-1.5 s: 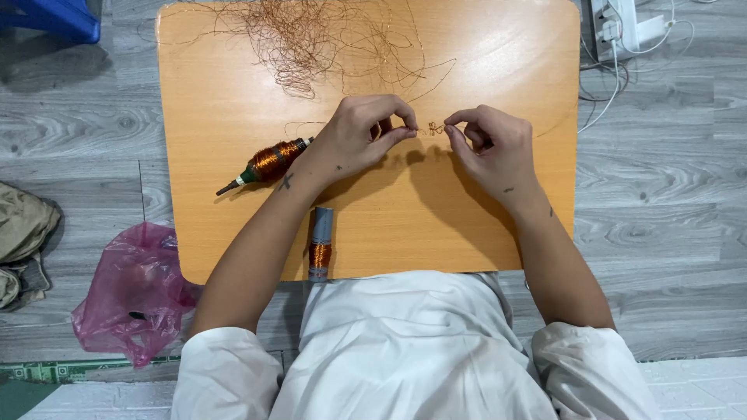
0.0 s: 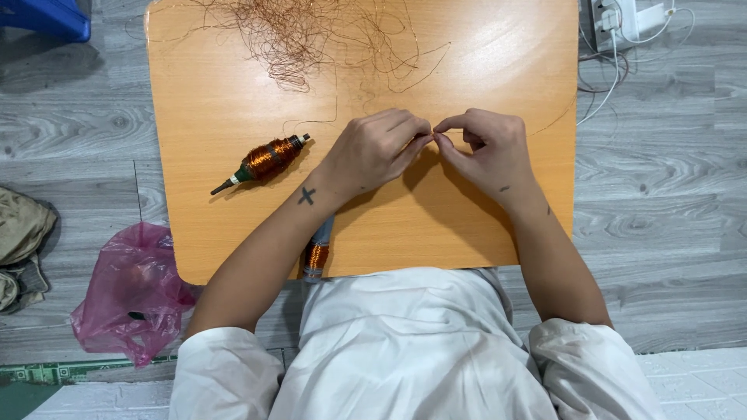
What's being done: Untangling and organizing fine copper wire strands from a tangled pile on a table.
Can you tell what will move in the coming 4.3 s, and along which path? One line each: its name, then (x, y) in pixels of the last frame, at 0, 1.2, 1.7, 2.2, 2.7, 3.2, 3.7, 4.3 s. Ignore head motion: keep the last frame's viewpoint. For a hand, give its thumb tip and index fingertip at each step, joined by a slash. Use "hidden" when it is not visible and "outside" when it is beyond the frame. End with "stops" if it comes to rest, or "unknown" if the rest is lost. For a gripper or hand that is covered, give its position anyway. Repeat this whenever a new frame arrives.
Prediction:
left hand: (426, 135)/(427, 133) (406, 107)/(393, 126) (415, 150)/(418, 151) (407, 151)/(416, 153) (403, 144)/(407, 149) (410, 141)/(407, 142) (415, 145)/(390, 159) (403, 127)/(374, 141)
right hand: (442, 136)/(437, 128) (535, 121)/(540, 128) (694, 170)/(698, 173) unknown

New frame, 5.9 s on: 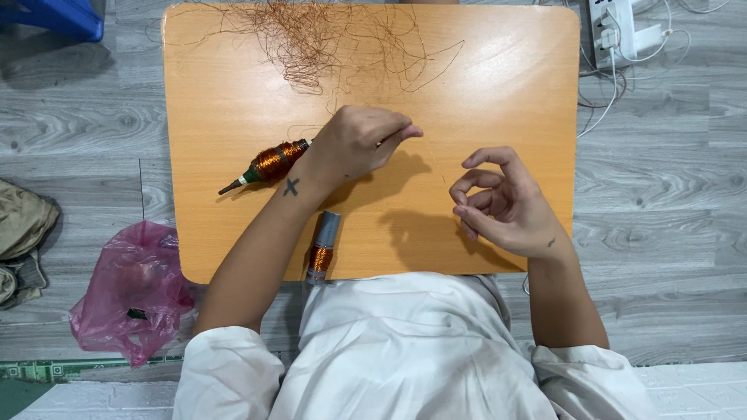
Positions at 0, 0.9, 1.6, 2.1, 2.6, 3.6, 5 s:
left hand: (417, 128)/(408, 135) (363, 70)/(360, 80) (384, 97)/(361, 100) (428, 152)/(412, 145) (418, 136)/(412, 132) (381, 95)/(388, 87) (391, 111)/(391, 106)
right hand: (463, 210)/(468, 165) (700, 301)/(696, 307) unknown

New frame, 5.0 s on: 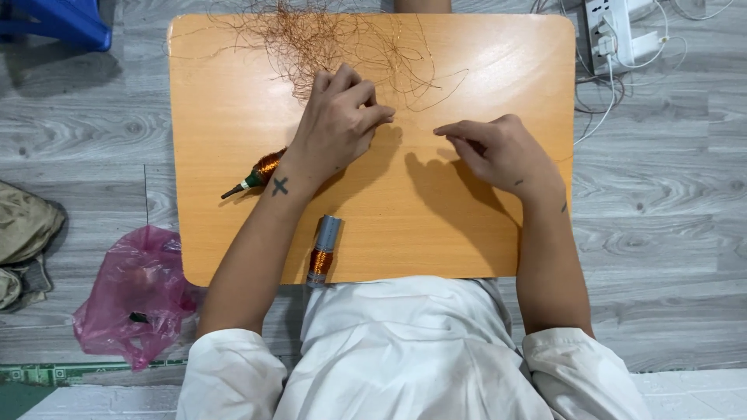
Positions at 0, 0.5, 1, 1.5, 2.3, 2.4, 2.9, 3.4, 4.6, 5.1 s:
tangled copper wire: (327, 56) (327, 53) (330, 60) (332, 60) (330, 58) (329, 57) (331, 61) (339, 69) (341, 72) (354, 83)
left hand: (390, 116)/(389, 112) (381, 112)/(382, 111) (398, 139)/(385, 141) (401, 140)/(391, 138) (384, 107)/(380, 115) (386, 109)/(382, 116) (385, 104)/(382, 106) (378, 96)/(373, 101) (387, 109)/(375, 113) (373, 92)/(368, 102)
right hand: (457, 137)/(441, 133) (446, 161)/(440, 126) (407, 154)/(403, 143) (409, 148)/(411, 141) (445, 183)/(449, 189) (475, 194)/(480, 200) (621, 233)/(623, 242) (625, 240)/(626, 244) (399, 124)/(400, 124) (461, 183)/(463, 188)

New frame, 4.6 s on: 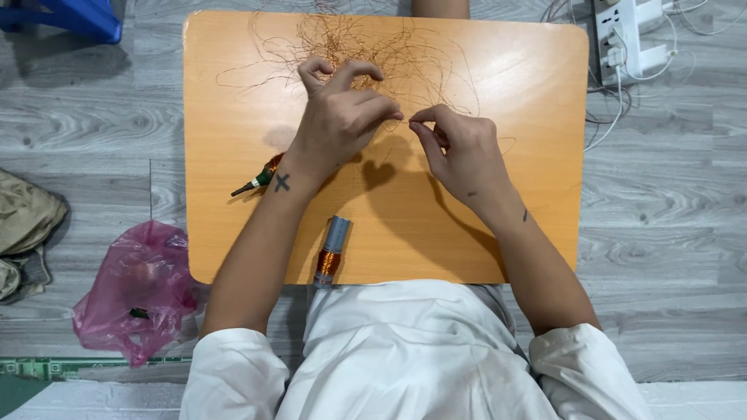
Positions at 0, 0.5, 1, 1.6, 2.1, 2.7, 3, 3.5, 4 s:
tangled copper wire: (360, 72) (372, 84) (370, 94) (376, 104) (380, 105) (388, 107) (386, 109) (387, 108) (386, 102)
left hand: (405, 111)/(391, 115) (390, 94)/(385, 103) (385, 86)/(379, 98) (382, 80)/(371, 91) (398, 92)/(392, 94) (402, 95)/(398, 95) (400, 97)/(396, 98) (382, 88)/(387, 96) (406, 113)/(406, 116)
right hand: (415, 127)/(417, 127) (476, 188)/(478, 194) (638, 220)/(633, 225) (690, 173)/(685, 176) (553, 128)/(540, 118) (431, 110)/(430, 108) (430, 105)/(431, 107) (435, 116)/(435, 115) (428, 119)/(426, 122)

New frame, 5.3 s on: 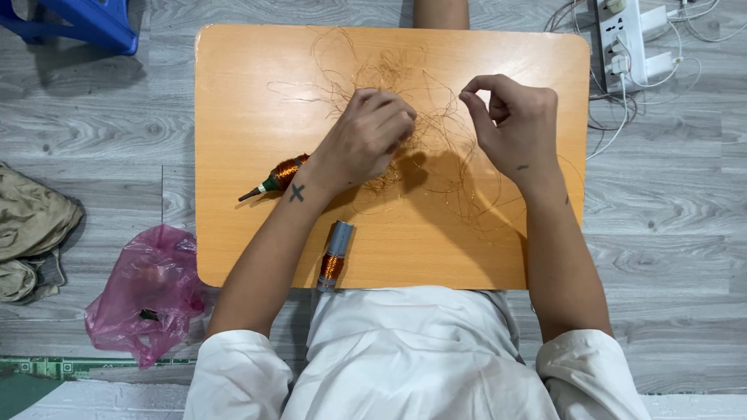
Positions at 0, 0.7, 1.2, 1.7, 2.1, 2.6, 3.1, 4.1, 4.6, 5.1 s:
left hand: (406, 133)/(408, 135) (392, 107)/(402, 102) (368, 101)/(388, 103) (397, 106)/(402, 105) (408, 117)/(414, 114) (410, 122)/(413, 108) (408, 116)/(410, 111) (403, 116)/(407, 110) (404, 125)/(420, 106) (409, 124)/(420, 98)
right hand: (462, 93)/(468, 97) (474, 133)/(472, 133) (647, 177)/(649, 181) unknown

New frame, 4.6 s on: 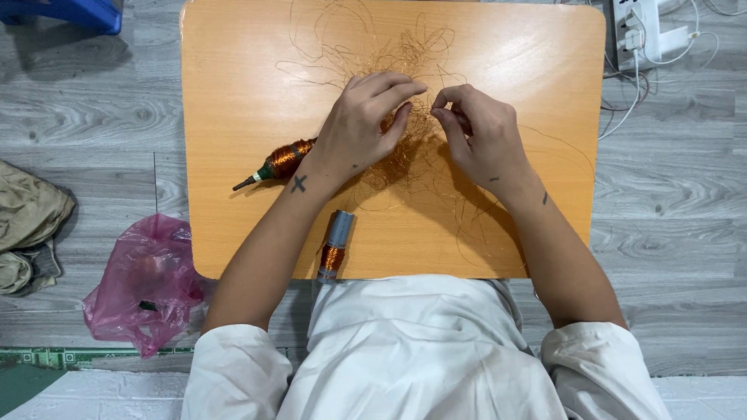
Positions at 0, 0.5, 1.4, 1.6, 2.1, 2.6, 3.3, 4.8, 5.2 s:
tangled copper wire: (411, 114) (410, 117) (417, 123) (418, 124) (417, 128) (412, 127) (416, 116) (406, 111) (410, 108)
left hand: (405, 107)/(423, 86) (411, 106)/(424, 77) (418, 118)/(434, 89) (421, 121)/(430, 96) (417, 115)/(414, 127) (403, 107)/(406, 124) (420, 116)/(405, 118) (413, 101)/(411, 97) (409, 109)/(406, 103)
right hand: (440, 108)/(439, 108) (438, 111)/(436, 109) (442, 100)/(433, 102) (440, 109)/(429, 105) (446, 114)/(429, 105) (437, 115)/(430, 97) (458, 99)/(454, 106) (454, 97)/(450, 87) (440, 75)/(442, 82)

